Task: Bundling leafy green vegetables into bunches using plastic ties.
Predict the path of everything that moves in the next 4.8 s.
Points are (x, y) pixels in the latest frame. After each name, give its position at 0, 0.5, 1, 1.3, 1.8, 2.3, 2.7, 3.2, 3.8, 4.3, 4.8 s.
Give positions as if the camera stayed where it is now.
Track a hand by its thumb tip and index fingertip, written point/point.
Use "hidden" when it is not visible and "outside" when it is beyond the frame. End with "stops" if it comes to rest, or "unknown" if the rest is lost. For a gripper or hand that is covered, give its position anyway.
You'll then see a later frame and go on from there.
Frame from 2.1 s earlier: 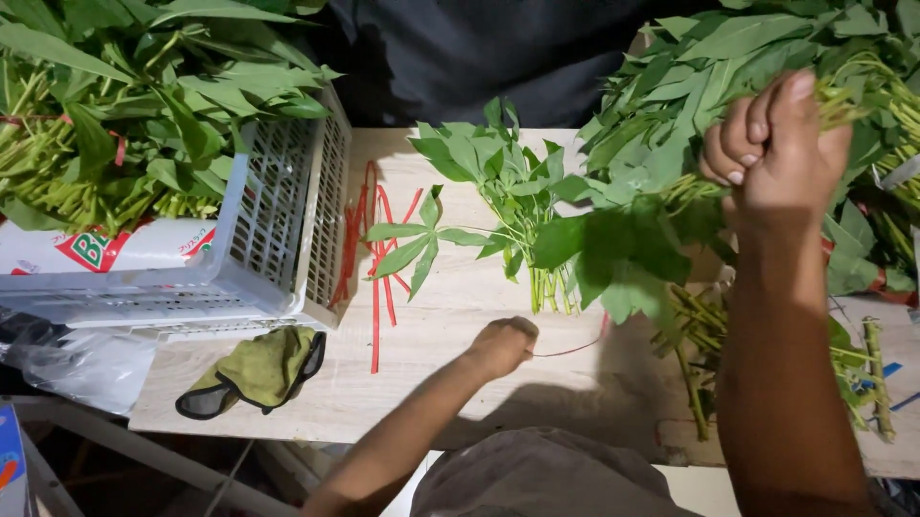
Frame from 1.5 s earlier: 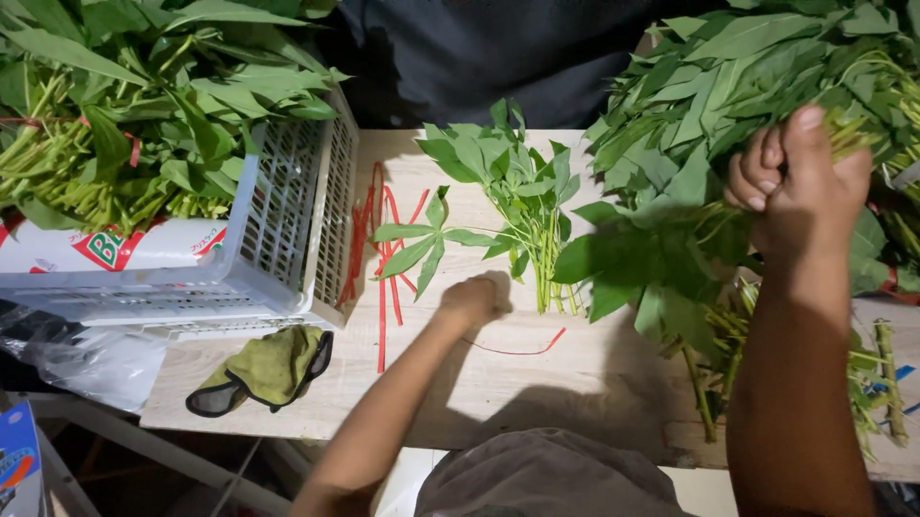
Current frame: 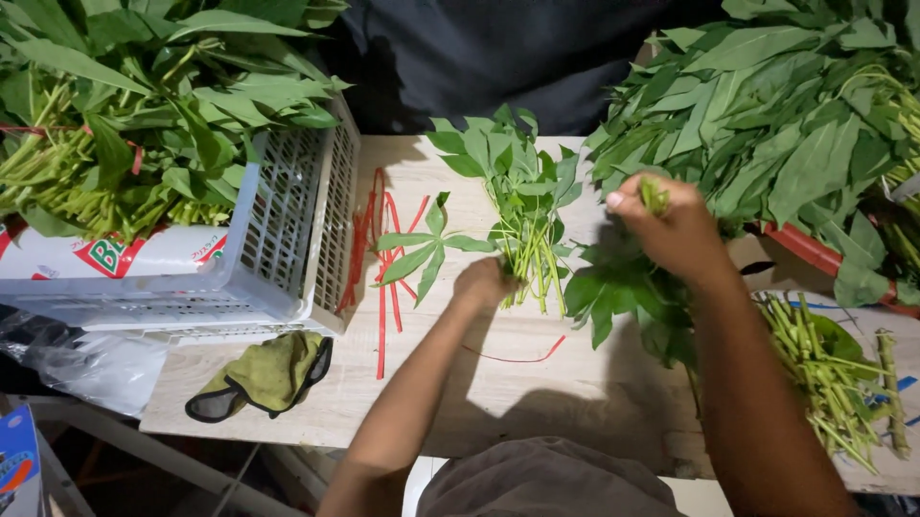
bunch of cassava leaves: (632, 273) (613, 277) (595, 269) (599, 272) (608, 280) (605, 281) (581, 285) (601, 265) (622, 219) (579, 265) (607, 235)
green stalk with leaf: (460, 243) (454, 241) (498, 196) (489, 177) (476, 258) (499, 238) (496, 198) (478, 198) (505, 210) (520, 181) (524, 208)
left hand: (525, 293)/(512, 288) (500, 256)/(493, 243) (503, 166)/(508, 158) (475, 130)/(476, 121) (511, 266)/(510, 261) (528, 248)/(521, 249) (502, 207)/(503, 202) (484, 206)/(488, 203) (526, 219)/(524, 221) (562, 193)/(553, 187) (540, 239)/(544, 227)
right hand: (609, 202)/(617, 217) (589, 218)/(576, 214) (567, 216)/(558, 196) (568, 213)/(557, 197) (582, 220)/(567, 213) (581, 222)/(568, 217) (534, 253)/(529, 239) (596, 194)/(588, 187) (704, 135)/(693, 135) (559, 205)/(555, 201) (675, 137)/(653, 146)

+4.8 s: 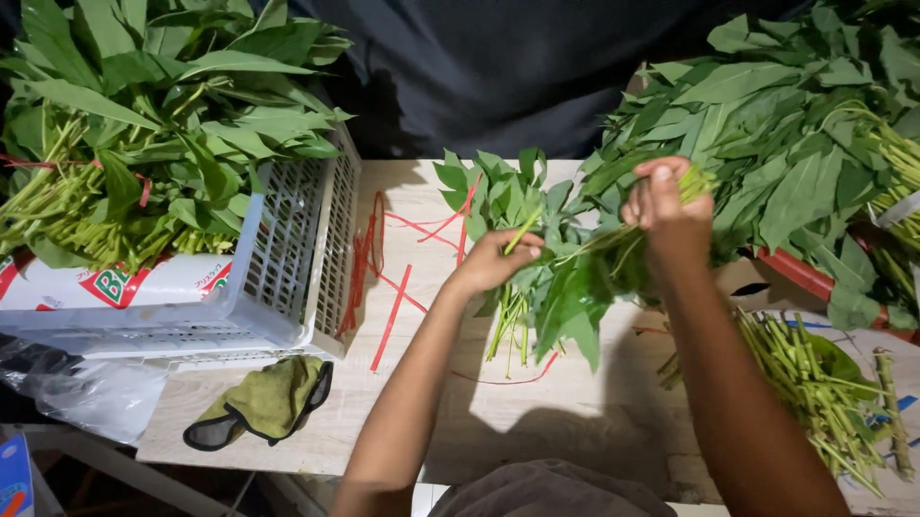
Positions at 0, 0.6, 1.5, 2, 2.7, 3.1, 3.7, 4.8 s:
bunch of cassava leaves: (604, 258) (588, 292) (555, 296) (573, 274) (641, 265) (622, 266) (543, 296) (621, 257)
green stalk with leaf: (522, 233) (520, 201) (556, 194) (455, 238) (480, 245) (450, 214) (516, 203) (639, 386)
left hand: (538, 262)/(542, 250) (514, 220)/(513, 220) (552, 222)/(548, 214) (476, 258)/(482, 253) (506, 265)/(516, 259) (480, 231)/(483, 223) (541, 221)/(535, 202) (648, 391)/(641, 387)
right hand: (666, 165)/(645, 174) (563, 213)/(563, 185) (567, 195)/(557, 206) (644, 162)/(630, 169) (781, 136)/(749, 162) (633, 187)/(629, 202) (545, 207)/(530, 191) (708, 121)/(713, 172)

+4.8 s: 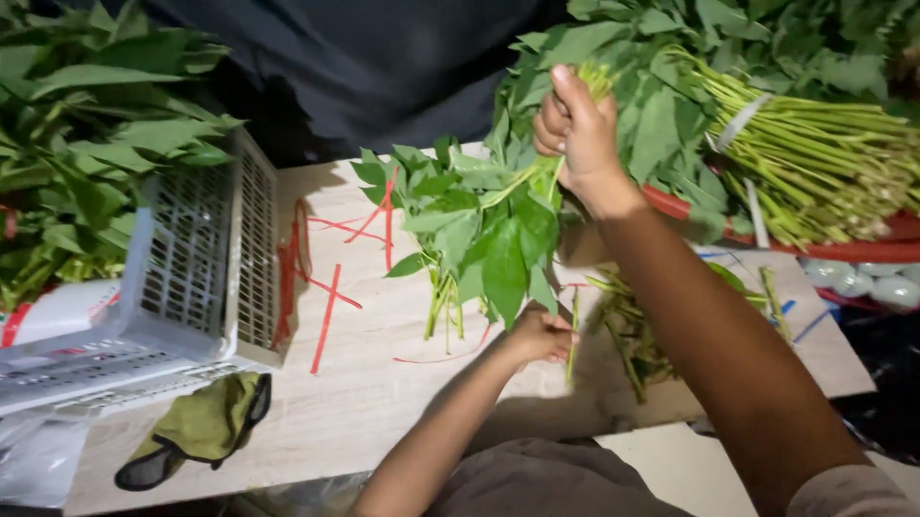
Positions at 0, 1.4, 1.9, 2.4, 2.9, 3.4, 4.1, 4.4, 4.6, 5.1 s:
bunch of cassava leaves: (515, 208) (513, 303) (455, 320) (448, 324) (484, 307) (491, 323) (501, 309) (496, 313) (503, 314) (503, 336)
red plastic tie: (446, 358) (446, 358) (446, 358) (446, 358) (446, 358) (446, 358) (446, 358) (446, 358) (446, 358) (413, 356)
green stalk with leaf: (572, 335) (638, 365) hidden hidden hidden hidden hidden hidden hidden hidden
left hand: (580, 337)/(574, 335) (564, 273)/(527, 233) (462, 276)/(467, 274) (461, 277)/(464, 281) (493, 283)/(483, 277) (463, 264)/(465, 261) (444, 240)/(446, 238) (449, 244)/(449, 241) (441, 274)/(408, 248) (411, 381)/(414, 386)
right hand: (560, 70)/(576, 117) (550, 185)/(548, 222) (453, 218)/(436, 201) (439, 266)/(434, 243) (487, 233)/(499, 227) (467, 262)/(458, 264) (473, 290)/(467, 281) (487, 295)/(479, 281) (499, 288)/(493, 284) (491, 297)/(492, 314)

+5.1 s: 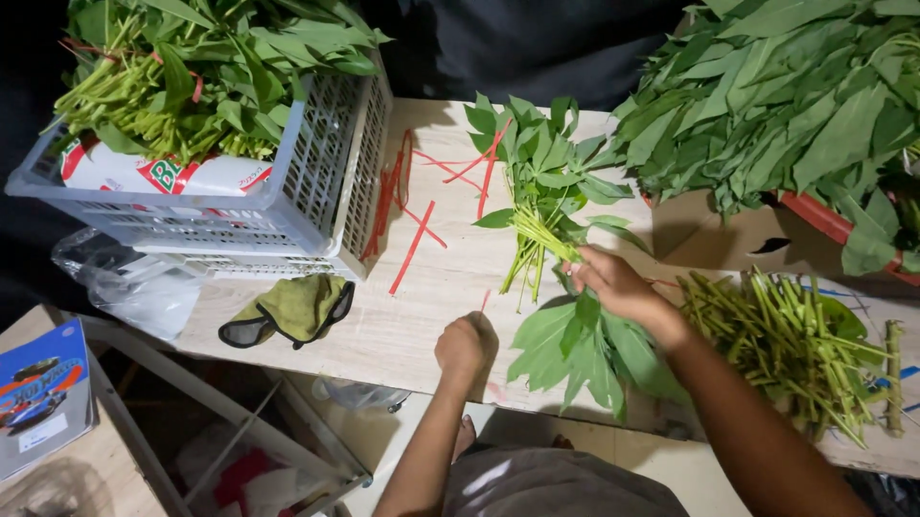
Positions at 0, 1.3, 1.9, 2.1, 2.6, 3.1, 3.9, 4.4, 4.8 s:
bunch of cassava leaves: (582, 309) (577, 314) (585, 314) (585, 314) (579, 312) (573, 303) (569, 295) (573, 290) (572, 287)
red plastic tie: (484, 304) (500, 295) (524, 287) (512, 302) (534, 276) (547, 288) (543, 258) (556, 234) (550, 235)
left hand: (474, 326)/(474, 332) (536, 261)/(532, 261) (544, 266)/(542, 266) (541, 264)/(536, 269) (547, 230)/(545, 249) (572, 236)/(570, 250) (556, 236)/(555, 242) (541, 227)/(545, 236) (521, 246)/(524, 252)
right hand: (581, 269)/(576, 285) (558, 280)/(552, 262) (564, 272)/(556, 237) (558, 270)/(547, 232) (555, 271)/(556, 223) (541, 268)/(532, 244) (543, 252)/(554, 225) (556, 240)/(555, 215) (564, 252)/(556, 236)

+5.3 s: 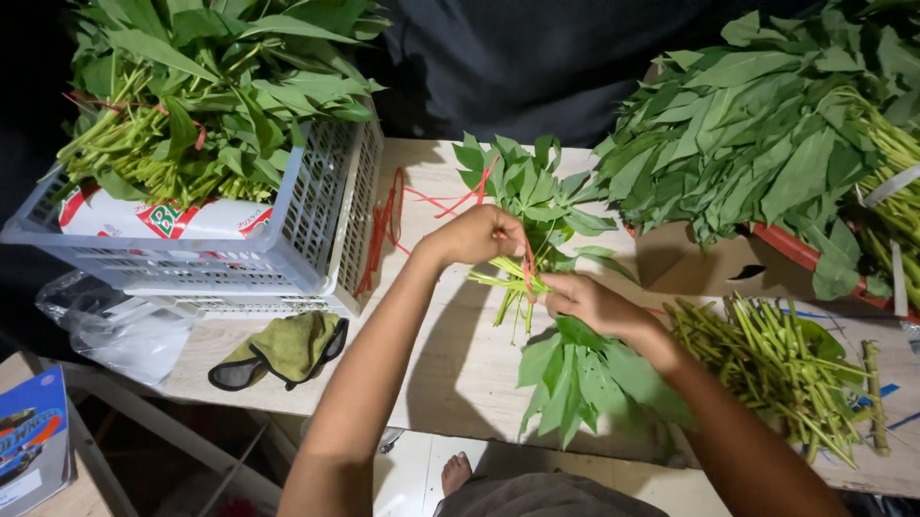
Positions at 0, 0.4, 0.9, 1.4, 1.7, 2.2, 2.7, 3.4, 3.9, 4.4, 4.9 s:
bunch of cassava leaves: (572, 337) (580, 328) (569, 324) (552, 323) (545, 323) (527, 330) (516, 334) (534, 345) stops
red plastic tie: (529, 276) (541, 263) (539, 259) (529, 261) (518, 267) (499, 277) (495, 285) (514, 288) (515, 282) (519, 285) (528, 285)
left hand: (522, 252)/(528, 254) (528, 266)/(536, 267) (531, 288)/(534, 287) (522, 287)/(519, 292) (515, 273)/(512, 270) (498, 273)/(494, 271) (494, 277)/(488, 275) (515, 284)/(512, 284) (520, 282)/(514, 280) (504, 305)/(501, 296) (500, 307)/(501, 305)
right hand: (550, 298)/(536, 274) (556, 292)/(539, 266) (536, 278)/(533, 279) (528, 289)/(532, 288) (524, 296)/(525, 288) (499, 296)/(501, 293) (502, 295)/(497, 297) (517, 302)/(514, 304) (521, 286)/(519, 277) (533, 281)/(529, 282) (541, 278)/(538, 285)

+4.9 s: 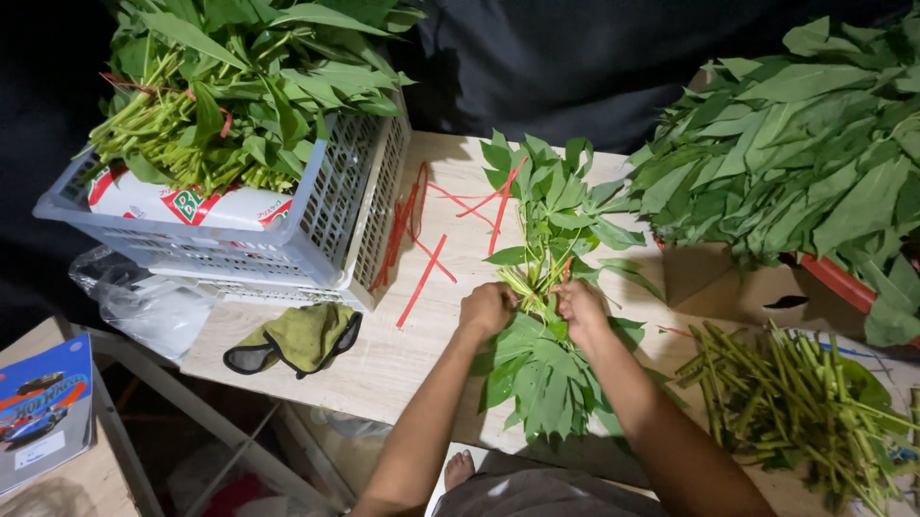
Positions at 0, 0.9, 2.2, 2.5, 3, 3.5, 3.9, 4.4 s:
bunch of cassava leaves: (546, 349) (548, 342) (535, 308) stops
red plastic tie: (546, 290) (521, 277) (508, 237) stops
left hand: (516, 311)/(516, 309) (526, 294)/(523, 295) (512, 246)/(511, 240) (513, 247)/(515, 246) (512, 250)/(513, 252) (507, 251)/(515, 251) (515, 250)/(519, 249) (514, 247)/(518, 248)
right hand: (561, 285)/(557, 291) (531, 285)/(529, 283) (513, 242)/(508, 234) (516, 238)/(511, 230) (523, 243)/(511, 233) (521, 250)/(519, 245) (524, 253)/(519, 244) (524, 241)/(521, 234)

